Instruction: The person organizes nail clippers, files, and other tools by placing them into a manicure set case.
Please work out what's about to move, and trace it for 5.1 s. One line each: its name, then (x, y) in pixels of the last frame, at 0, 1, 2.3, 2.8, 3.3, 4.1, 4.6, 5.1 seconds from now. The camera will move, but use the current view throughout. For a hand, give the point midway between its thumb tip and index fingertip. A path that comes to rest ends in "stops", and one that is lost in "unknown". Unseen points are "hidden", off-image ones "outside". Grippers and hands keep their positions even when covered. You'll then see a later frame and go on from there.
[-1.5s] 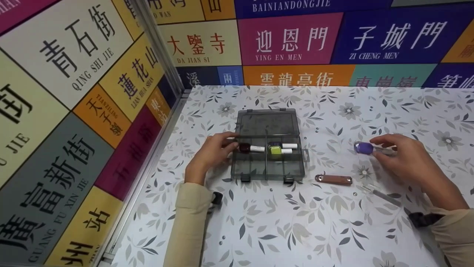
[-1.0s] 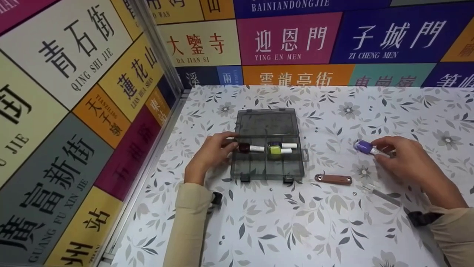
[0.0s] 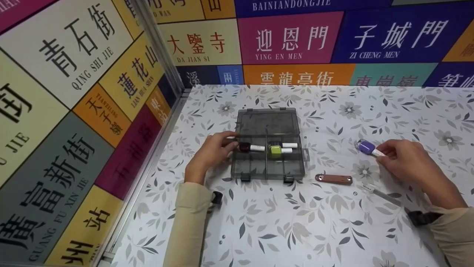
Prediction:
purple nail polish bottle with white cap: (370, 149) (363, 144) (335, 147) (312, 150) (286, 148) (266, 147) (262, 149) (259, 149)
right hand: (381, 151) (374, 146) (347, 149) (324, 151) (298, 148) (277, 146) (273, 148) (270, 146)

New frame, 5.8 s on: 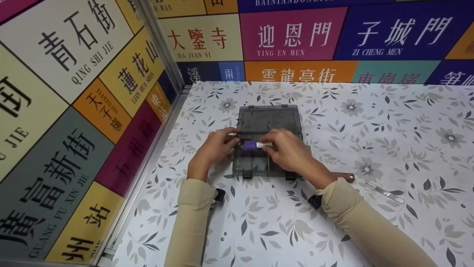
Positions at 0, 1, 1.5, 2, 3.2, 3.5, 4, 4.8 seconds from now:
right hand: (266, 142) (269, 142) (276, 140) (291, 139) (333, 157) (336, 166) (339, 175) (340, 176)

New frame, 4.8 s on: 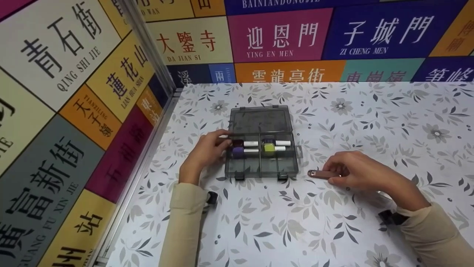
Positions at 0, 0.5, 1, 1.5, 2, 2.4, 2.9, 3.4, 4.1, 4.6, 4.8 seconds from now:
brown folding nail tool with metal ends: (326, 175) (316, 178) (310, 179) (301, 172) (292, 165) (284, 163) (279, 171) stops
right hand: (331, 174) (321, 178) (315, 178) (305, 172) (295, 164) (288, 162) (286, 163) (292, 161) (316, 163) (332, 168) (339, 172)

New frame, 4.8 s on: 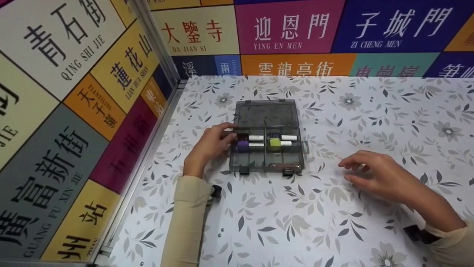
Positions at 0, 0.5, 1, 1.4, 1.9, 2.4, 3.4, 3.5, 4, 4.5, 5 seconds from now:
right hand: (346, 169) (360, 176) (364, 176) (367, 175) (375, 176) (376, 175) (381, 176) (381, 176) (381, 174) (383, 175) (385, 176)

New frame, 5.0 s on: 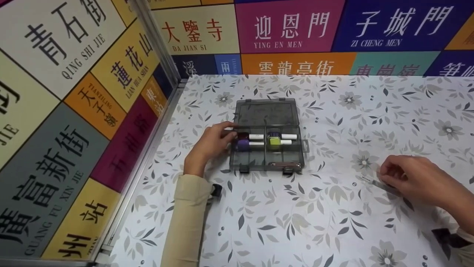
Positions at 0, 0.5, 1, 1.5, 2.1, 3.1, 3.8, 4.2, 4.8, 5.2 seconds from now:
right hand: (385, 175) (382, 177) (374, 168) (364, 166) (347, 165) (304, 160) (290, 159) (284, 159) (276, 160) (271, 160)

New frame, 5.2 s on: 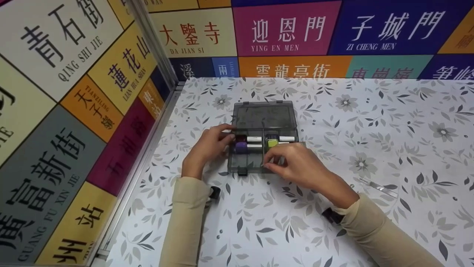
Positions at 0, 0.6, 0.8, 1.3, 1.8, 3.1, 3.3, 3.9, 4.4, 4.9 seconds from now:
right hand: (269, 162) (272, 163) (279, 163) (301, 164) (328, 165) (364, 178) (367, 180) (368, 181) (366, 182) (370, 179)

